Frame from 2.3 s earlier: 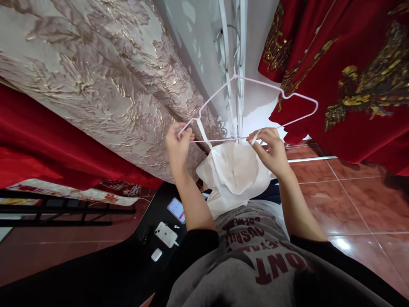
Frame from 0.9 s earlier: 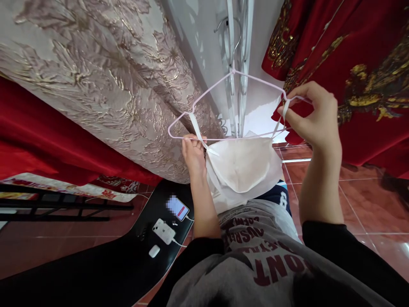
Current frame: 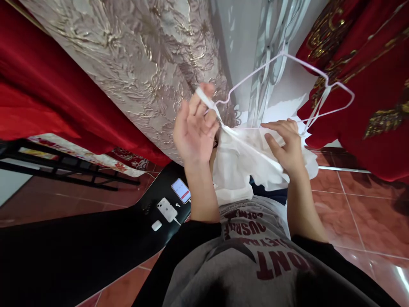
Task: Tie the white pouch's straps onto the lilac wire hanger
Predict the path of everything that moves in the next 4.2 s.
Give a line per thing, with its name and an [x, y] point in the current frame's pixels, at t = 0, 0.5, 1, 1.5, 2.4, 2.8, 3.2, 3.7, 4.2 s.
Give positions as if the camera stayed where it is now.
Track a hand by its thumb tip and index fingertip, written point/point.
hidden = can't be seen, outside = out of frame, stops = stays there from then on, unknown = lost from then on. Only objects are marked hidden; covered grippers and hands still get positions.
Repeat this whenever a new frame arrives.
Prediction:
lilac wire hanger: [281, 91] [265, 91] [266, 93] [267, 93] [274, 94] [272, 95] [270, 93] [263, 93] [267, 95]
white fabric pouch with straps: [249, 160] [247, 159] [252, 162] [266, 161] [250, 165] [248, 167] [253, 165] [262, 163] [259, 165]
left hand: [184, 97]/[207, 90] [213, 117]/[223, 127] [214, 117]/[222, 130] [216, 119]/[221, 131] [218, 117]/[214, 103] [216, 104]/[207, 101] [218, 117]/[220, 122] [209, 113]/[213, 122] [215, 115]/[217, 123]
right hand: [266, 135]/[260, 129] [282, 135]/[291, 118] [293, 121]/[292, 129] [378, 113]/[403, 94] [274, 135]/[269, 131] [270, 137]/[266, 132] [275, 137]/[269, 130] [311, 102]/[310, 105] [318, 80]/[318, 104]

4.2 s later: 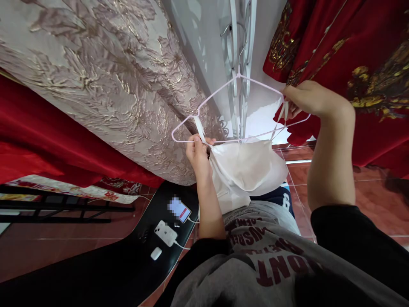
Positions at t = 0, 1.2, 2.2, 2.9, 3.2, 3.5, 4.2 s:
white fabric pouch with straps: [246, 171] [228, 170] [245, 172] [241, 175] [231, 171] [232, 172] [239, 175]
left hand: [196, 132]/[201, 139] [188, 138]/[193, 135] [200, 134]/[206, 142] [210, 135]/[215, 142] [180, 151]/[181, 143] [188, 128]/[185, 119] [202, 135]/[215, 141]
right hand: [283, 88]/[287, 109] [238, 153]/[232, 140] [288, 122]/[290, 107] [247, 137]/[241, 135] [251, 138]/[243, 133] [254, 139]/[247, 137] [248, 144]/[242, 140]

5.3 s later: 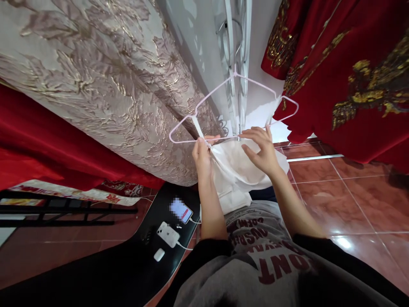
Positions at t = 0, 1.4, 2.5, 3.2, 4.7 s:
white fabric pouch with straps: [236, 169] [228, 169] [248, 167] [231, 172] [246, 171]
left hand: [201, 135]/[213, 139] [187, 140]/[190, 139] [196, 133]/[201, 145] [183, 143]/[179, 140] [177, 138]/[190, 146]
right hand: [247, 144]/[241, 139] [252, 139]/[244, 140] [330, 97]/[332, 92] [250, 138]/[251, 140] [266, 104]/[267, 81]

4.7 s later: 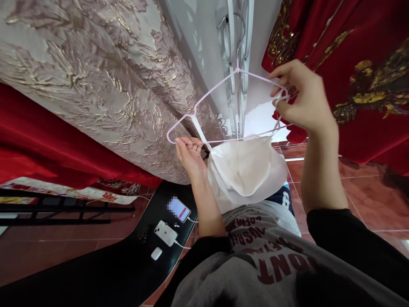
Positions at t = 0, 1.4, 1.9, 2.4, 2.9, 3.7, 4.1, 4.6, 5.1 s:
white fabric pouch with straps: [245, 171] [236, 169] [238, 168] [249, 172] [227, 171] [236, 173] [242, 172] [243, 170] [238, 170]
left hand: [175, 138]/[188, 146] [195, 131]/[202, 141] [195, 128]/[200, 141] [202, 128]/[206, 141] [176, 144]/[168, 142] [194, 129]/[192, 132] [201, 134]/[206, 143] [200, 134]/[206, 142] [212, 141]/[214, 138]
right hand: [266, 103]/[267, 81] [246, 142]/[246, 126] [278, 98]/[273, 104] [285, 129]/[286, 122] [241, 141]/[236, 140] [246, 142]/[241, 139] [276, 130]/[281, 121] [271, 105]/[280, 102] [227, 144]/[223, 134]

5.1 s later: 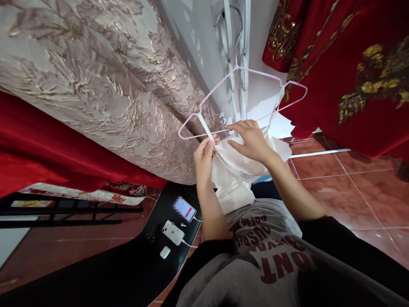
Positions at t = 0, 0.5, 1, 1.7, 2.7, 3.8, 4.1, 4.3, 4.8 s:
white fabric pouch with straps: [241, 169] [231, 168] [245, 162] [254, 163] [228, 171] [245, 167] [252, 163] [243, 169] [235, 168]
left hand: [213, 140]/[216, 137] [156, 144]/[160, 134] [195, 135]/[200, 139] [192, 133]/[197, 141] [157, 136]/[147, 127] [196, 135]/[201, 137] [197, 134]/[203, 138] [197, 133]/[203, 139] [208, 142]/[213, 144]
right hand: [229, 142]/[225, 132] [236, 147]/[228, 134] [268, 123]/[278, 104] [354, 98]/[363, 88] [247, 142]/[244, 135] [310, 117]/[309, 115] [276, 100]/[284, 103] [275, 102]/[290, 99] [242, 135]/[236, 132]

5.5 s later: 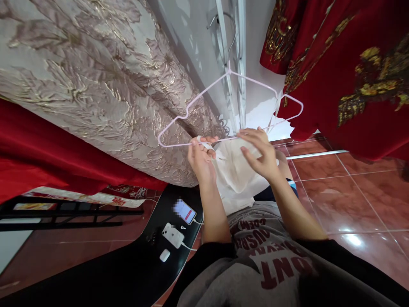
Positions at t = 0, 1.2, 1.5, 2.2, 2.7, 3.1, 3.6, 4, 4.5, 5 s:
lilac wire hanger: [231, 104] [233, 104] [237, 104] [234, 105] [233, 104] [226, 98] [235, 89] [243, 97] [236, 100] [235, 102]
white fabric pouch with straps: [236, 171] [238, 173] [229, 173] [238, 173] [250, 167] [232, 165] [231, 162] [231, 163] [237, 165] [236, 166]
left hand: [193, 137]/[203, 143] [199, 142]/[201, 141] [172, 145]/[169, 142] [184, 139]/[195, 143] [186, 136]/[196, 144] [180, 145]/[176, 142] [212, 122]/[206, 119] [173, 137]/[163, 127] [183, 136]/[187, 133] [190, 139]/[193, 145]
right hand: [244, 148]/[238, 134] [247, 135]/[240, 135] [251, 138]/[245, 138] [247, 143]/[240, 138] [290, 95]/[287, 101] [255, 115]/[257, 96] [233, 126]/[228, 117] [242, 130]/[240, 131] [269, 116]/[271, 104] [292, 91]/[287, 83]

